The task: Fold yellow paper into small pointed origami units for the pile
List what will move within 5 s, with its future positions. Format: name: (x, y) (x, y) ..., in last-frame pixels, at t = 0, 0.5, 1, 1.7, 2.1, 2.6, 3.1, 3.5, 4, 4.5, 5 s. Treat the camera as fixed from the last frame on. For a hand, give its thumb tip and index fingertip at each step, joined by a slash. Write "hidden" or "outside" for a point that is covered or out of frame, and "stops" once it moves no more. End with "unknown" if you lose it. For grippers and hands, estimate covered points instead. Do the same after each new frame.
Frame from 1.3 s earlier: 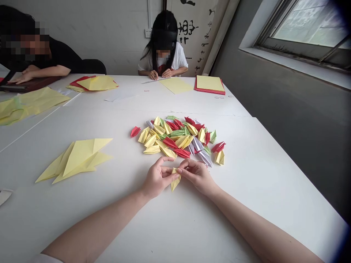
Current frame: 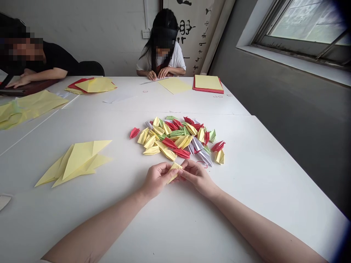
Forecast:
small yellow origami unit: (174, 172) (176, 173) (175, 181) (174, 177) (173, 169) (172, 171) (174, 170) (172, 166) (172, 168) (172, 169) (170, 171)
left hand: (178, 170)/(179, 173) (175, 166)/(181, 173) (185, 185)/(181, 189) (176, 168)/(177, 177) (172, 162)/(172, 170) (171, 161)/(171, 170) (175, 168)/(176, 167) (178, 175)/(178, 168) (178, 170)/(181, 168) (174, 166)/(175, 173) (177, 169)/(177, 174)
right hand: (179, 169)/(182, 173) (182, 164)/(184, 171) (177, 170)/(184, 182) (180, 167)/(184, 180) (178, 174)/(179, 167) (179, 178)/(176, 164) (182, 174)/(183, 173) (181, 171)/(176, 169) (182, 168)/(184, 168) (178, 170)/(182, 171) (175, 173)/(182, 175)

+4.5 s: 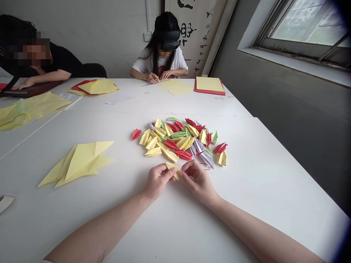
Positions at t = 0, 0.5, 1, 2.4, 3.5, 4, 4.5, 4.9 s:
small yellow origami unit: (174, 171) (172, 173) (172, 175) (179, 176) (187, 175) (181, 172) (180, 179) (180, 176)
left hand: (176, 168)/(177, 174) (179, 170)/(179, 175) (175, 166)/(173, 171) (176, 169)/(167, 179) (187, 183)/(187, 189) (184, 177)/(180, 181) (177, 169)/(173, 184) (177, 169)/(173, 184)
right hand: (180, 172)/(184, 172) (177, 174)/(184, 176) (175, 176)/(184, 176) (174, 184)/(175, 182) (180, 174)/(183, 190) (181, 174)/(179, 184) (177, 188)/(178, 186) (180, 178)/(181, 178)

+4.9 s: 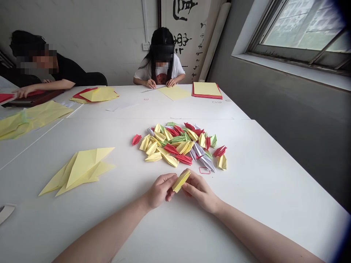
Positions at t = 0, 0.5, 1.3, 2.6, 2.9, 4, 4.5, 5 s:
small yellow origami unit: (181, 181) (178, 180) (175, 182) (177, 185) (175, 182) (173, 183) (171, 182) (174, 171)
left hand: (178, 174)/(174, 189) (177, 173)/(174, 185) (181, 181)/(181, 179) (179, 177)/(178, 183) (177, 174)/(177, 181) (173, 170)/(173, 181) (178, 179)/(170, 185) (178, 177)/(178, 184)
right hand: (181, 183)/(182, 183) (183, 179)/(184, 178) (188, 177)/(184, 178) (182, 186)/(183, 185) (174, 186)/(180, 194) (176, 184)/(185, 193) (177, 183)/(180, 190) (181, 175)/(183, 183)

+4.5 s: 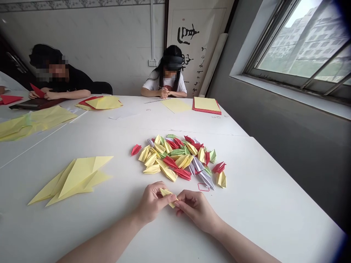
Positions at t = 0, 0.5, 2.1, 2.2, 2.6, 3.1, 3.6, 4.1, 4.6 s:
small yellow origami unit: (169, 197) (172, 186) (168, 178) (168, 178) (164, 171) stops
creased yellow paper triangle: (81, 172) (81, 172) hidden hidden (142, 195) (145, 198) (151, 200) (169, 203) (163, 197)
left hand: (176, 195)/(167, 201) (176, 192)/(176, 200) unknown
right hand: (175, 200)/(177, 207) (179, 191)/(181, 199) (175, 209)/(165, 194) (173, 199)/(162, 186) (167, 177)/(159, 162) (196, 181)/(214, 155) (190, 184)/(187, 167) (177, 195)/(177, 186) (181, 198)/(177, 200)

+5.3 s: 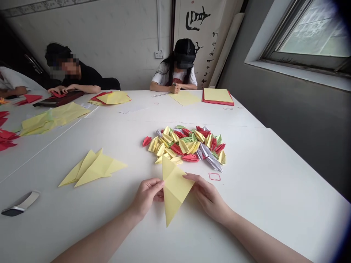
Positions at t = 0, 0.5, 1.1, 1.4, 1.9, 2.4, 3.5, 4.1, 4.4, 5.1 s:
creased yellow paper triangle: (175, 188) (166, 176) (139, 158) (170, 189) (177, 194) (182, 195) (181, 195) (182, 194) (183, 198) (177, 187)
creased yellow paper triangle: (98, 168) (98, 168) (98, 168) (98, 168) (98, 168) (98, 168) (123, 155) (128, 160) stops
left hand: (166, 182)/(168, 192) (156, 173)/(157, 178) (132, 158)/(131, 165) (164, 178)/(161, 194) (170, 186)/(172, 187) (154, 168)/(157, 171) (116, 150)/(120, 151) (126, 171)/(135, 168) (156, 178)/(157, 185) (176, 200)/(175, 205)
right hand: (193, 188)/(183, 179) (187, 190)/(180, 191) (188, 186)/(182, 175) (187, 194)/(180, 178) (186, 191)/(182, 192) (189, 189)/(187, 190) (188, 188)/(187, 190) (188, 188)/(188, 190) (188, 190)/(189, 192) (186, 190)/(193, 196)

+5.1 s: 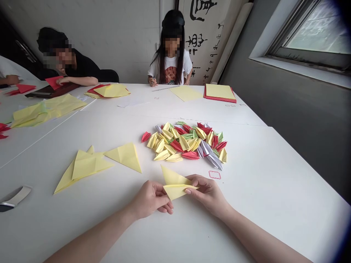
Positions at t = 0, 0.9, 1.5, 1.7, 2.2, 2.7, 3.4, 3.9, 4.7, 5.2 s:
creased yellow paper triangle: (176, 185) (177, 189) (177, 190) (176, 190) (179, 175) (182, 175) (184, 178) (184, 178) (179, 177) (177, 177)
left hand: (175, 197)/(174, 203) (170, 180)/(173, 183) (169, 179)/(171, 184) (167, 178)/(171, 186) (166, 175)/(171, 185) (171, 178)/(174, 183) (177, 185)/(180, 194) (177, 185)/(180, 196) (178, 185)/(183, 193) (180, 185)/(185, 197)
right hand: (186, 188)/(193, 194) (185, 184)/(194, 194) (186, 185)/(194, 194) (186, 185)/(191, 189) (179, 187)/(179, 194) (182, 185)/(180, 190) (180, 187)/(175, 192) (180, 187)/(175, 192) (180, 187)/(175, 191) (181, 189)/(177, 196)

